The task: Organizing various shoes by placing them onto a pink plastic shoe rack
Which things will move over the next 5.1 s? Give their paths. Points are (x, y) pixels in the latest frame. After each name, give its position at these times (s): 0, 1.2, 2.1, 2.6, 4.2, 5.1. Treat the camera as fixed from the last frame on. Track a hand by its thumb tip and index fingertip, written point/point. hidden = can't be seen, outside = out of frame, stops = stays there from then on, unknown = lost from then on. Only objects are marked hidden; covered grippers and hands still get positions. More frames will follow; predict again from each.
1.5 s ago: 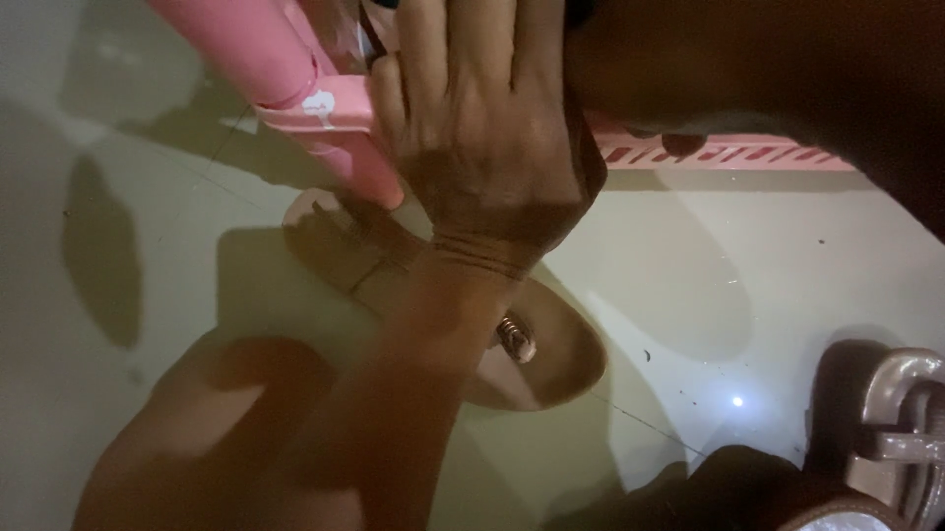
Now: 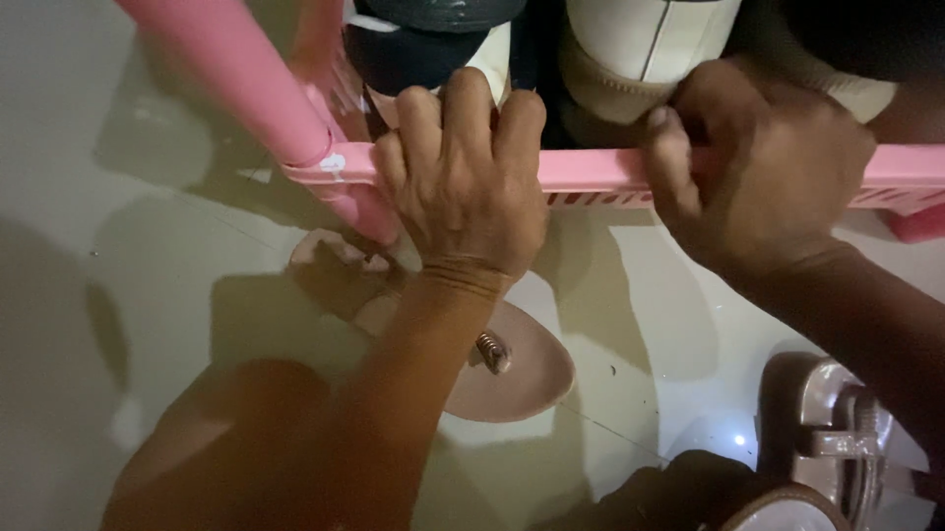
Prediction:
left hand: (515, 127)/(519, 119) (580, 147)/(579, 150) (586, 147)/(581, 153) (580, 159)/(590, 156) (601, 161)/(599, 153) (579, 169)/(575, 162)
right hand: (656, 118)/(681, 123) (647, 140)/(668, 145) (649, 139)/(675, 143) (702, 73)/(724, 103) outside outside

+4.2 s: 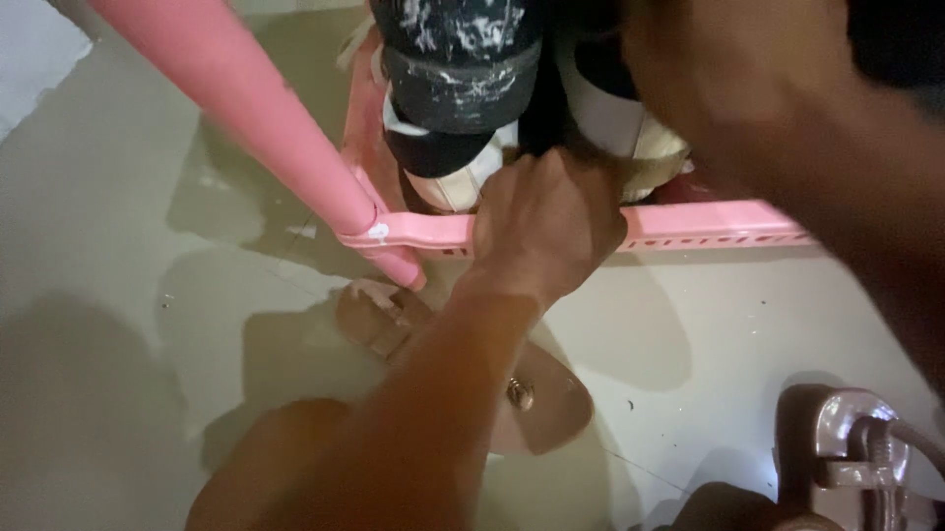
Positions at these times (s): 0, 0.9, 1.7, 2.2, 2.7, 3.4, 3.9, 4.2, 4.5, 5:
brown leather shoe: (628, 15) (649, 42) (615, 10) (617, 4) (617, 4) (612, 7) (618, 10) (619, 14) outside outside
left hand: (606, 205)/(605, 198) (588, 212)/(585, 206) (572, 208)/(572, 207) (574, 181)/(567, 171) (579, 145)/(585, 132) (539, 106)/outside (554, 182)/(558, 92) (544, 184)/(545, 97) (542, 181)/(546, 86) (564, 169)/(554, 154)
right hand: (632, 18)/outside (644, 58)/(641, 2) (587, 96)/(608, 37) (589, 105)/(614, 32) (601, 77)/(613, 17) (599, 75)/(609, 15) (593, 90)/(613, 2) (602, 98)/outside (681, 174)/(729, 30) (635, 202)/(654, 208)

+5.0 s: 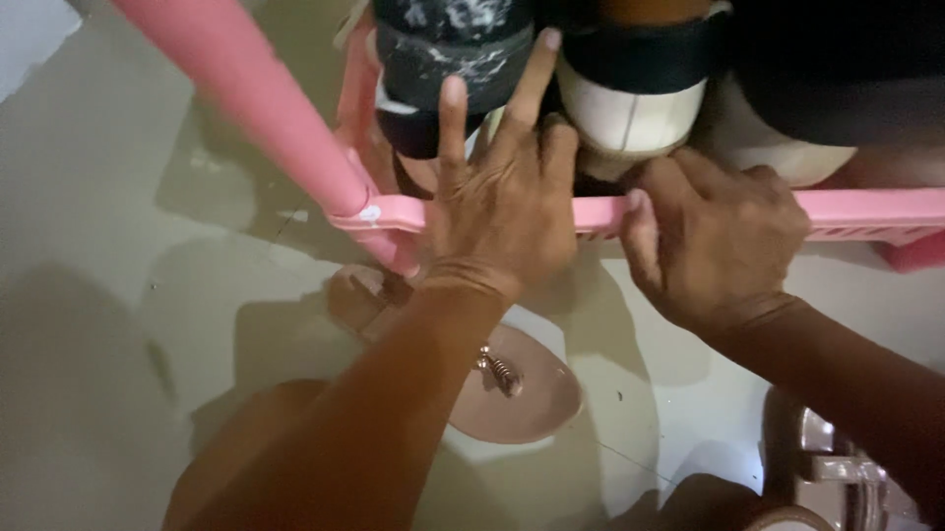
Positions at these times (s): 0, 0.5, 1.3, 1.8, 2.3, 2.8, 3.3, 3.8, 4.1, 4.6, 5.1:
left hand: (564, 161)/(555, 145) (580, 157)/(554, 158) (543, 169)/(558, 140) (537, 163)/(549, 158) (548, 166)/(554, 157) (551, 162)/(558, 152) (559, 167)/(559, 153) (641, 232)/(625, 165) outside outside outside
right hand: (632, 197)/(651, 205) (626, 191)/(648, 197) (657, 198)/(657, 193) (647, 190)/(666, 198) (640, 196)/(667, 193) (636, 195)/(665, 187) (635, 197)/(660, 187) (678, 274)/(712, 172) outside outside outside

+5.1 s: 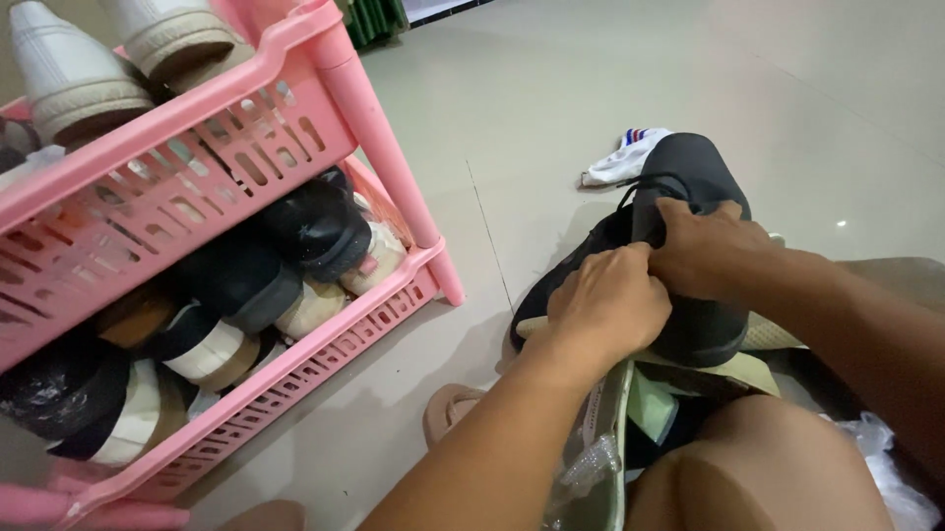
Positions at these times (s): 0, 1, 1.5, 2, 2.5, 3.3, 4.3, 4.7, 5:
black lace-up shoe: (691, 243) (620, 272) (513, 315) (485, 368) (564, 284) (495, 265) stops
tan sandal with brown and white straps: (419, 513) (419, 513) (419, 513) (419, 513) outside (437, 447) (382, 463) (344, 472) (334, 500)
beige thong sandal with gold ornament: (455, 416) (455, 416) (455, 416) (455, 416) (455, 416) (455, 416) (465, 518) (440, 470) (387, 369)
left hand: (649, 284)/(647, 265) (598, 281)/(550, 245) (439, 303)/(427, 301) (421, 371)/(409, 363) (460, 509)/(421, 422) (371, 356)/(369, 365) (433, 471)/(437, 408) (385, 442)/(385, 418) (380, 354)/(372, 326)
right hand: (637, 258)/(667, 201) (700, 286)/(677, 216) (526, 307)/(569, 275) (513, 371)/(549, 334) (564, 262)/(602, 270) (425, 391)/(432, 395) (479, 471)/(495, 414) (436, 378)/(451, 375) (457, 259)/(474, 233)

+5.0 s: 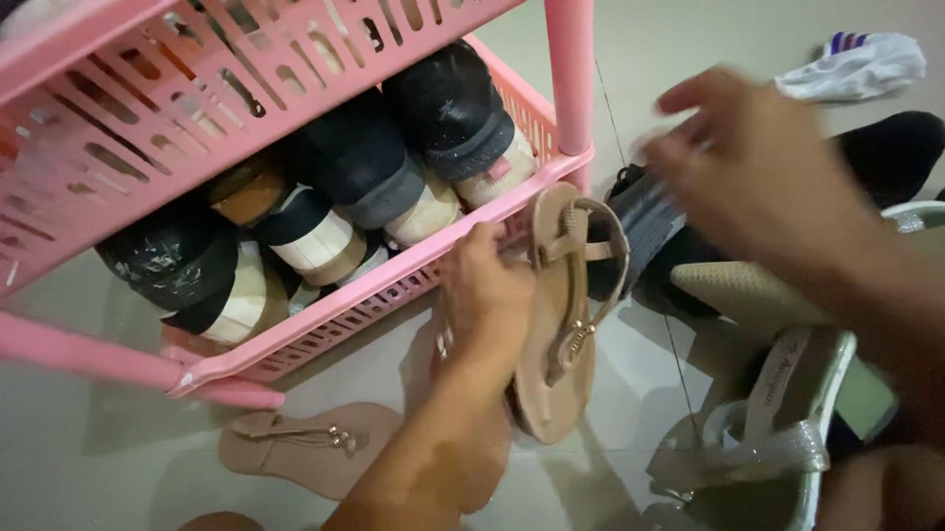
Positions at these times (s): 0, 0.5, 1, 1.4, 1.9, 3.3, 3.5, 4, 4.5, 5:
black lace-up shoe: (638, 221) (638, 221) (638, 221) (638, 221) (638, 221) (638, 221) (638, 221) (602, 207) (534, 220) (511, 249)
tan sandal with brown and white straps: (470, 413) (437, 350) stops
left hand: (514, 262)/(504, 229) (678, 261)/(665, 190) (666, 315)/(664, 266) (658, 317)/(666, 270) (657, 313)/(664, 275) (622, 235)/(603, 214) (603, 230)/(586, 214) (528, 258)/(507, 235) (512, 317)/(480, 271) (503, 316)/(475, 273)
right hand: (655, 151)/(673, 120) (764, 291)/(812, 222) (789, 338)/(807, 273) (796, 332)/(803, 272) (801, 330)/(802, 274) (727, 253)/(764, 225) (666, 189)/(724, 145) (613, 200)/(644, 163) (656, 203)/(658, 198) (554, 216)/(559, 208)

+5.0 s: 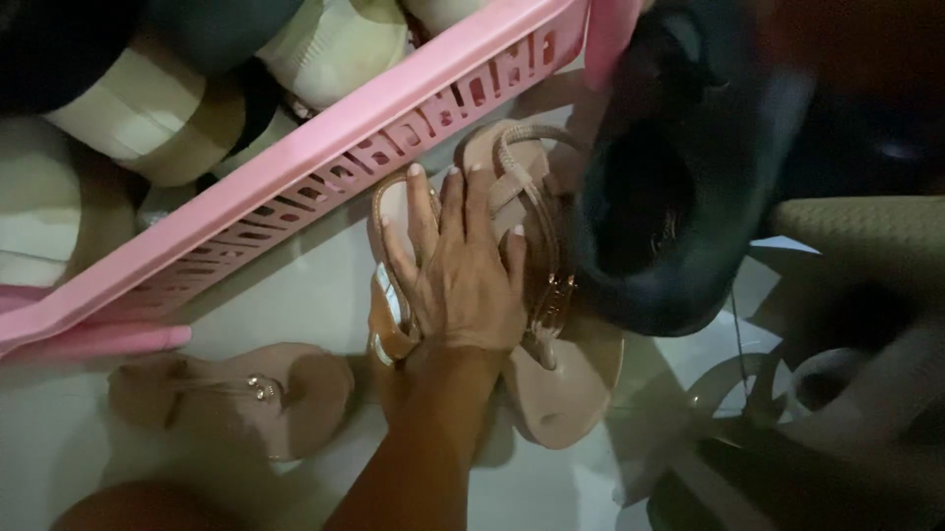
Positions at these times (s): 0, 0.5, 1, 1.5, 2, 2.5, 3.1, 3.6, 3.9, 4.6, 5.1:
black lace-up shoe: (679, 162) (698, 139) stops
left hand: (513, 233)/(474, 165) (522, 240)/(474, 160) (526, 237)/(482, 163) (529, 243)/(485, 164) stops
right hand: (628, 69)/(628, 57) (591, 131)/(626, 83) (598, 135)/(621, 96) (600, 135)/(619, 102) (600, 139)/(623, 100) stops

